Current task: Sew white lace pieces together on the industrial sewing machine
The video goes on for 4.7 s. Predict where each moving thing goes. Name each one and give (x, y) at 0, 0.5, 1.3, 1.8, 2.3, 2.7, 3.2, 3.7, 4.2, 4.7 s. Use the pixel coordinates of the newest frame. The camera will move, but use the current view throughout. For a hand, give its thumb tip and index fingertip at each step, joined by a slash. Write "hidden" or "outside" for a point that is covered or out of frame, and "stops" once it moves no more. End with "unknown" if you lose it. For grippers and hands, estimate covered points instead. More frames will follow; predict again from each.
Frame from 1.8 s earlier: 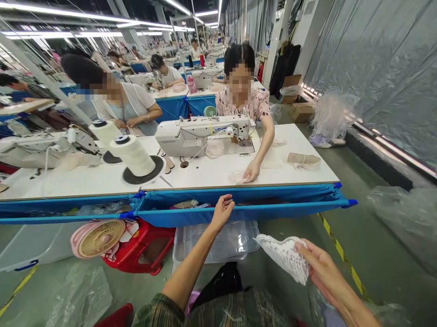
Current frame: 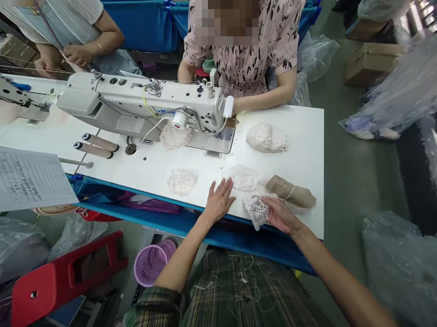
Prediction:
white lace piece: (257, 211) (248, 201) (229, 223) (232, 182) stops
white lace piece: (182, 181) (182, 181) (182, 181) (182, 181) (178, 190) (166, 253) (136, 315) outside outside outside
white lace piece: hidden hidden hidden hidden hidden (168, 255) (136, 321) outside outside outside
left hand: (234, 198)/(236, 184) (233, 206)/(232, 192) (227, 206)/(230, 213) (200, 178)/(196, 172) (172, 189)/(174, 195) (154, 268)/(157, 240) outside/(109, 311) outside outside outside
right hand: (261, 199)/(255, 197) (255, 189)/(246, 187) (238, 208)/(231, 207) (236, 180)/(238, 178) (218, 205)/(218, 201) (171, 239)/(163, 242) (133, 309)/(143, 282) outside outside outside

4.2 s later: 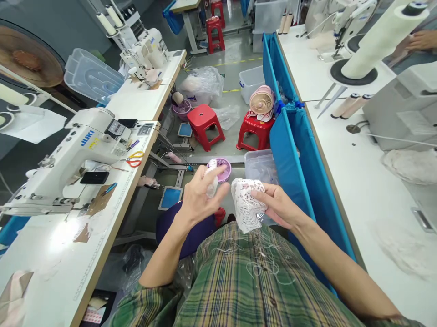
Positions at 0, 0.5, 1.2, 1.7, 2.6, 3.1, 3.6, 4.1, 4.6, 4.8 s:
white lace piece: (212, 177) (253, 178) (252, 187) (266, 190) (285, 211) (290, 215) (286, 214) (295, 209) (364, 259) (379, 258)
white lace piece: (249, 203) (267, 205) (261, 191) (275, 193) (296, 216) (303, 220) (296, 221) (332, 243) (377, 285) (373, 277)
left hand: (226, 184)/(224, 166) (259, 191)/(265, 188) (255, 181)/(253, 188) (274, 191)/(272, 190) (302, 211)/(294, 213) (310, 216)/(302, 219) (298, 201)/(294, 212) (311, 210)/(302, 202) (413, 274)/(390, 259) (411, 274)/(400, 262)
right hand: (252, 192)/(243, 191) (263, 199)/(256, 202) (264, 189)/(259, 185) (279, 194)/(271, 185) (303, 216)/(298, 209) (310, 218)/(305, 214) (309, 217)/(305, 217) (356, 246)/(348, 245) (409, 279)/(399, 277) (401, 275)/(394, 270)

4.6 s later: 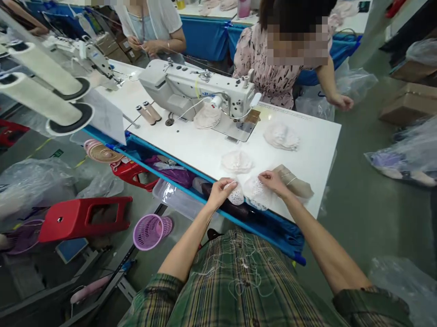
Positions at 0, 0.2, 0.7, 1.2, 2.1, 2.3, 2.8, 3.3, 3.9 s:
white lace piece: (236, 194) (239, 185) (238, 187) (240, 190) (230, 191) (231, 190) (243, 201) (242, 200) (241, 197)
white lace piece: (257, 192) (256, 188) (258, 188) (247, 191) (239, 189) (239, 189) (247, 200) (247, 198) (247, 194)
left hand: (239, 184)/(235, 183) (241, 184)/(236, 182) (231, 178)/(236, 177) (232, 183)/(236, 178) (230, 191)/(233, 182) (225, 191)/(229, 187) (249, 199)/(253, 180) (247, 197)/(239, 194) (246, 194)/(241, 184)
right hand: (258, 173)/(257, 176) (258, 173)/(257, 173) (258, 173)/(257, 170) (249, 191)/(245, 185) (243, 191)/(245, 183) (249, 189)/(251, 177) (250, 200)/(246, 178) (250, 194)/(251, 195) (250, 192)/(249, 194)

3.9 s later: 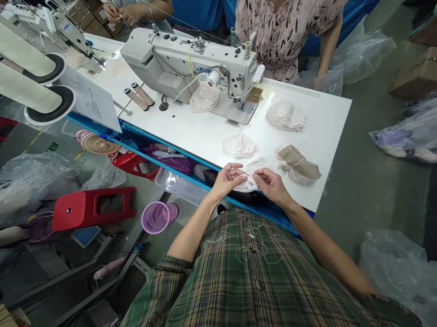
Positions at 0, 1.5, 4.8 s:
white lace piece: (244, 183) (236, 204) hidden
left hand: (249, 179)/(243, 170) (234, 203)/(232, 208) (233, 254)/(246, 250)
right hand: (253, 177)/(252, 179) (265, 171)/(267, 162) (264, 173)/(262, 164)

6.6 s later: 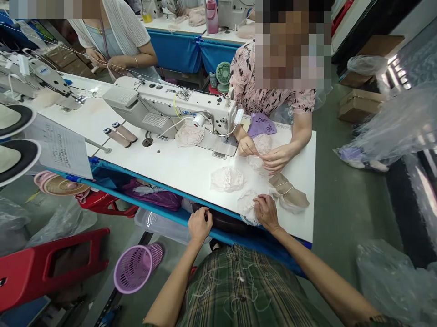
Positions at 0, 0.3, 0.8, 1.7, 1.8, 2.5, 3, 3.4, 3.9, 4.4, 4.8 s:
white lace piece: hidden hidden hidden hidden hidden hidden hidden hidden hidden (242, 216) (175, 287)
white lace piece: (248, 207) (248, 207) (248, 207) (248, 207) (248, 207) (248, 207) (248, 207) (248, 207) (248, 207) (215, 229) (173, 257)
left hand: (208, 214)/(208, 213) (207, 214)/(208, 214) (207, 214)/(208, 214) (208, 214)/(208, 213) (208, 214)/(208, 213) (207, 214)/(208, 213) (208, 215)/(208, 213) (208, 215)/(209, 214) (245, 204)/(237, 201) (233, 216)/(233, 217) (140, 326)/(157, 302)
right hand: (257, 205)/(253, 202) (257, 205)/(252, 202) (257, 204)/(252, 202) (257, 204)/(252, 202) (257, 204)/(252, 202) (257, 204)/(253, 202) (256, 204)/(252, 202) (260, 204)/(256, 197) (249, 171)/(253, 169) (247, 177)/(249, 181) (158, 259)/(169, 256)

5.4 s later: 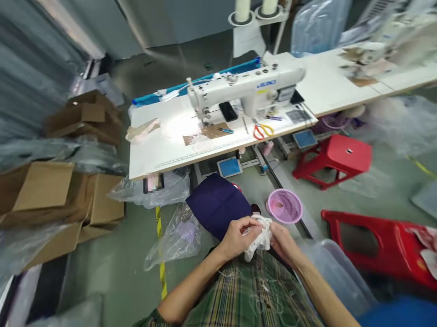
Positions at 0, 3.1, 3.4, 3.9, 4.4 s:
white lace piece: (254, 240) (202, 145) (202, 145) (188, 141) hidden
white lace piece: (262, 233) (224, 136) (220, 134) (211, 140) (195, 141)
right hand: (267, 226)/(258, 230) (222, 127)/(222, 128) (213, 124)/(217, 126) (203, 131)/(207, 132) (209, 136)/(209, 134)

